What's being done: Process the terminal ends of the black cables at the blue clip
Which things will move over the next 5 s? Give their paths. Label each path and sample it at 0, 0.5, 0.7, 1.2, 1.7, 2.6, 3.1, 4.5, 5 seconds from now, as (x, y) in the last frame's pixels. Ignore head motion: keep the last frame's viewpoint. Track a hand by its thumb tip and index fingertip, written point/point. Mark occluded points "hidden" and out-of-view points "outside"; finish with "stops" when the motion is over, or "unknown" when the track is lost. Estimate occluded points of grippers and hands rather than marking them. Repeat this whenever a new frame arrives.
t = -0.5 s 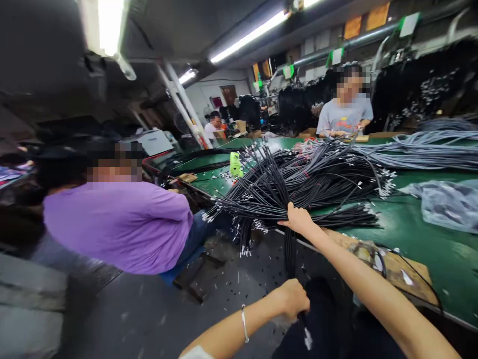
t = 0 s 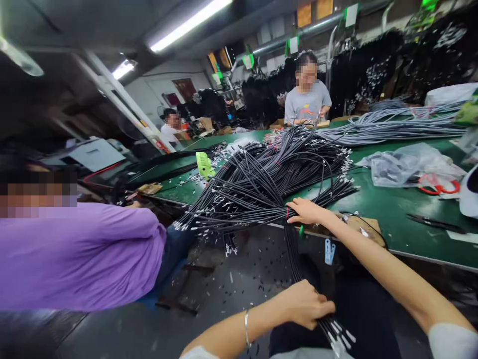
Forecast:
bundle of black cables with red band: (287, 212) (279, 216) stops
left hand: (319, 320)/(326, 311) (314, 266)/(307, 275) (314, 270)/(309, 281) (319, 289)/(322, 289) (321, 284)/(324, 282) (316, 281)/(318, 287) (325, 283)/(322, 285) (327, 285)/(327, 282) (321, 287)/(317, 282)
right hand: (290, 218)/(290, 206) (316, 283)/(316, 280) (318, 279)/(315, 277) (327, 278)/(325, 288) (327, 277)/(328, 280) (324, 274)/(324, 279) (327, 273)/(328, 283) (337, 271)/(330, 275) (323, 287)/(324, 280)

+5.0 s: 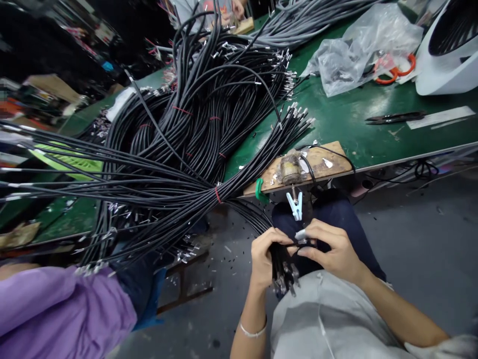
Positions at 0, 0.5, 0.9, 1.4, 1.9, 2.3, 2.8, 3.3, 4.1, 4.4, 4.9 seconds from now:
left hand: (297, 250)/(292, 246) (286, 265)/(283, 258) (290, 268)/(287, 262) (298, 270)/(294, 267) (301, 273)/(300, 270) (301, 271)/(300, 269) (301, 274)/(299, 270) (301, 275)/(299, 272) (280, 247)/(286, 254) (285, 244)/(289, 257) (288, 244)/(293, 256)
right hand: (299, 250)/(298, 242) (294, 243)/(293, 238) (300, 271)/(300, 255) (307, 263)/(305, 255) (307, 246)/(306, 239) (311, 258)/(316, 264) (306, 263)/(308, 272) (303, 263)/(314, 277) (297, 269)/(292, 273) (299, 246)/(298, 232) (307, 242)/(306, 229)

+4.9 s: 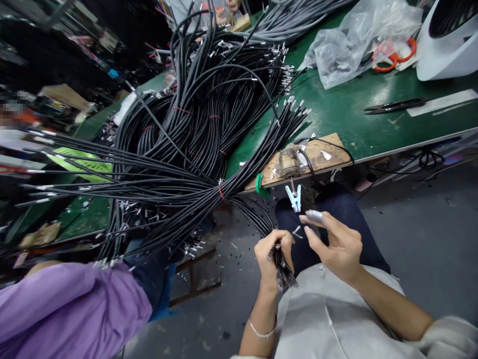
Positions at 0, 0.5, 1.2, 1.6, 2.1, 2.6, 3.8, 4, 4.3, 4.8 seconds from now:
left hand: (287, 233)/(292, 245) (293, 236)/(296, 244) (290, 231)/(293, 240) (286, 227)/(290, 236) (297, 237)/(295, 246) (301, 239)/(305, 240) (301, 242)/(303, 238) (298, 250)/(300, 245) (303, 247)/(301, 243) (301, 239)/(301, 241)
right hand: (305, 232)/(303, 218) (305, 235)/(304, 222) (304, 230)/(298, 223) (307, 242)/(305, 249) (297, 237)/(301, 247) (299, 210)/(304, 220) (319, 207)/(314, 209) (317, 217)/(316, 220) (299, 245)/(298, 242) (299, 228)/(307, 235)

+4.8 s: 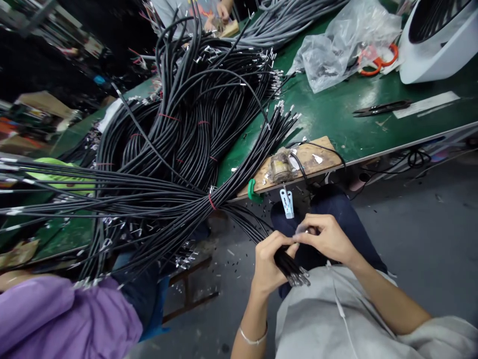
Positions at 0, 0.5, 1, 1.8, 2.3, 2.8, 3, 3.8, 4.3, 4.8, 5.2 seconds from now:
left hand: (297, 245)/(297, 247) (293, 241)/(293, 240) (294, 249)/(294, 253) (289, 239)/(295, 245) (289, 240)/(292, 252) (294, 238)/(292, 240) (290, 234)/(288, 235) (292, 248)/(297, 244) (292, 247)/(294, 244) (301, 249)/(302, 251) (293, 238)/(295, 239)
right hand: (294, 234)/(302, 240) (296, 231)/(294, 236) (297, 236)/(297, 244) (290, 238)/(288, 235) (290, 243)/(293, 250) (289, 203)/(300, 216) (281, 189)/(284, 207) (314, 215)/(309, 218) (296, 240)/(296, 240) (297, 228)/(310, 245) (294, 230)/(297, 234)

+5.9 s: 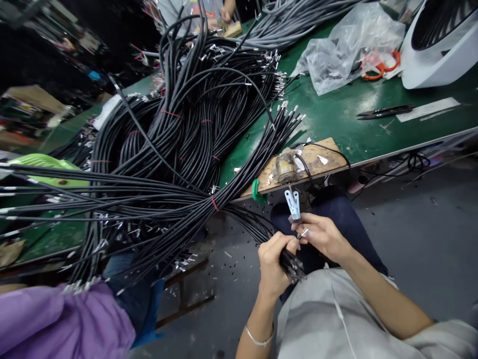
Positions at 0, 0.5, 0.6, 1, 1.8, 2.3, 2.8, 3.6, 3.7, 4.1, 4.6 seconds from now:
left hand: (294, 241)/(299, 250) (289, 237)/(295, 242) (293, 240)/(298, 241) (299, 239)/(298, 242) (295, 230)/(297, 229) (302, 248)/(307, 236) (302, 241)/(305, 236) (305, 244)/(305, 247) (308, 245)/(308, 248) (304, 243)/(307, 243) (305, 238)/(307, 240)
right hand: (302, 229)/(294, 225) (296, 229)/(298, 234) (296, 231)/(298, 235) (296, 207)/(302, 212) (310, 191)/(300, 204) (310, 233)/(313, 239) (310, 230)/(310, 238) (305, 226)/(307, 221) (303, 221)/(306, 221) (305, 236)/(306, 216) (314, 227)/(310, 213)

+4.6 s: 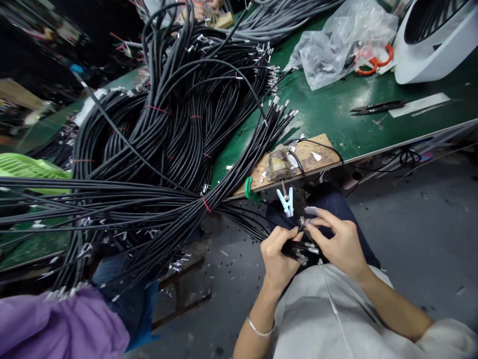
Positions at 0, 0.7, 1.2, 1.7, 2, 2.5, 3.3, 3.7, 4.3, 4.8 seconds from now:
left hand: (299, 236)/(301, 237) (290, 235)/(292, 249) (284, 235)/(287, 245) (290, 240)/(291, 242) (288, 235)/(286, 239) (288, 224)/(288, 228) (297, 234)/(298, 232) (294, 236)/(297, 232) (292, 236)/(292, 234) (291, 235)/(293, 248)
right hand: (308, 224)/(304, 210) (295, 230)/(294, 227) (296, 231)/(295, 229) (292, 231)/(300, 245) (291, 194)/(289, 209) (289, 188)/(278, 201) (308, 234)/(306, 226) (299, 230)/(303, 236) (298, 226)/(297, 235) (295, 232)/(297, 232)

